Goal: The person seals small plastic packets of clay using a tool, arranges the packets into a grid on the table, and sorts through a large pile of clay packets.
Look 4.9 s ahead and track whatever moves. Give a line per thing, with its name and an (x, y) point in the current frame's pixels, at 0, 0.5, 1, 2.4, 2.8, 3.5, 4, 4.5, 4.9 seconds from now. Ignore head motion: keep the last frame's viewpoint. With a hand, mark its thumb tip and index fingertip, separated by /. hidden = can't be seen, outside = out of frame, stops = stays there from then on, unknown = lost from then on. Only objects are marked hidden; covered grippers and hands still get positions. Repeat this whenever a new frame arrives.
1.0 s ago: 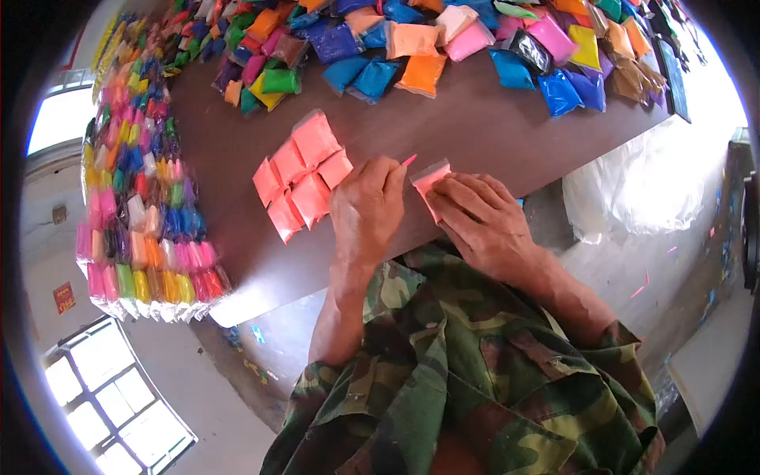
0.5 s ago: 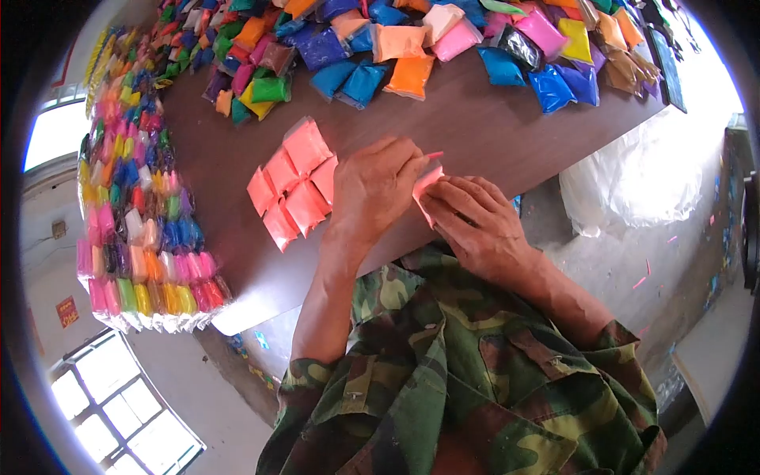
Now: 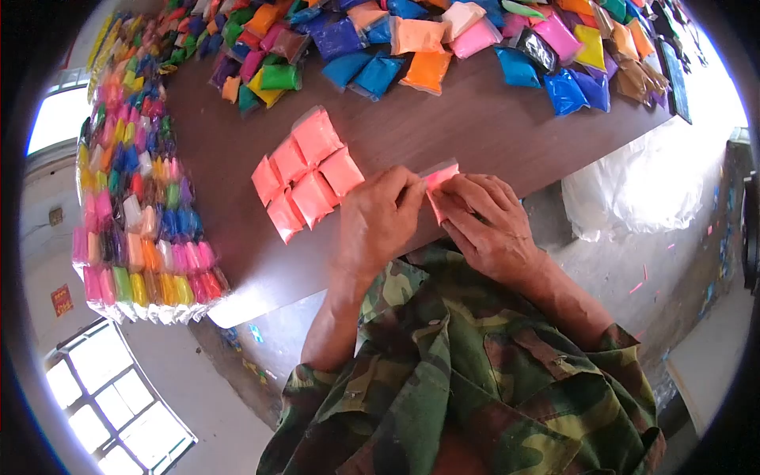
coral pink clay packet: (443, 190) (455, 183) (455, 183) (448, 181) (448, 180) (450, 178) (417, 178) (342, 173) (335, 176)
thin pink stick tool: hidden hidden hidden hidden hidden (398, 234) (309, 252) (290, 253) (278, 252)
left hand: (417, 178)/(408, 182) (432, 198)/(425, 199) (434, 198)/(425, 204) (437, 216)/(429, 221) (426, 200)/(420, 206) (395, 241)/(389, 247) (312, 257)/(307, 261) (294, 257)/(292, 262) (279, 258)/(280, 261)
right hand: (448, 221)/(440, 197) (461, 219)/(458, 195) (465, 218)/(459, 200) (463, 203)/(453, 187) (463, 203)/(453, 185) (452, 215)/(439, 187) (423, 203)/(402, 191) (354, 194)/(326, 186) (356, 205)/(325, 185)

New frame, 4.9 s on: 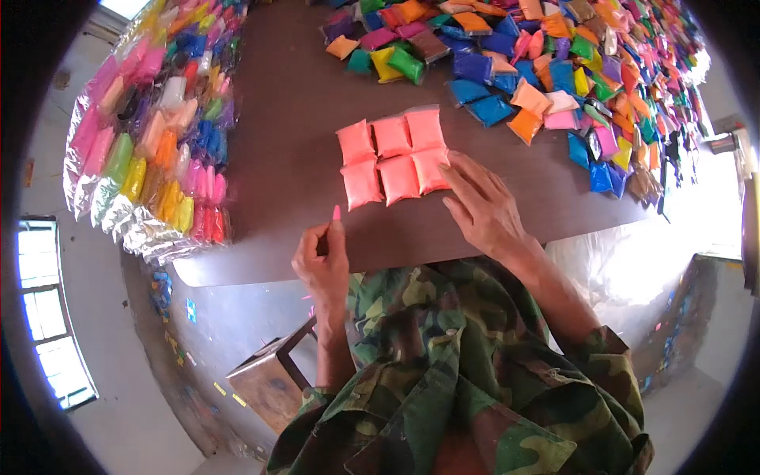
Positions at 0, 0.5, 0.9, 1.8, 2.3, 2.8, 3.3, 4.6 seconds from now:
thin pink stick tool: (336, 215) (289, 188) (288, 165) (289, 131) (289, 147) (346, 131) (495, 111) (495, 111)
left hand: (333, 222)/(329, 226) (286, 194)/(283, 191) (282, 170)/(278, 166) (287, 135)/(278, 135) (281, 124)/(270, 130) (408, 38)/(396, 32) (540, 129)/(538, 118) (662, 114)/(638, 97)
right hand: (450, 199)/(445, 168) (508, 216)/(509, 202) (510, 220)/(513, 208) (510, 222)/(514, 210) (518, 224)/(524, 213) (581, 216)/(584, 207) (686, 190)/(683, 186) (686, 165)/(690, 163)

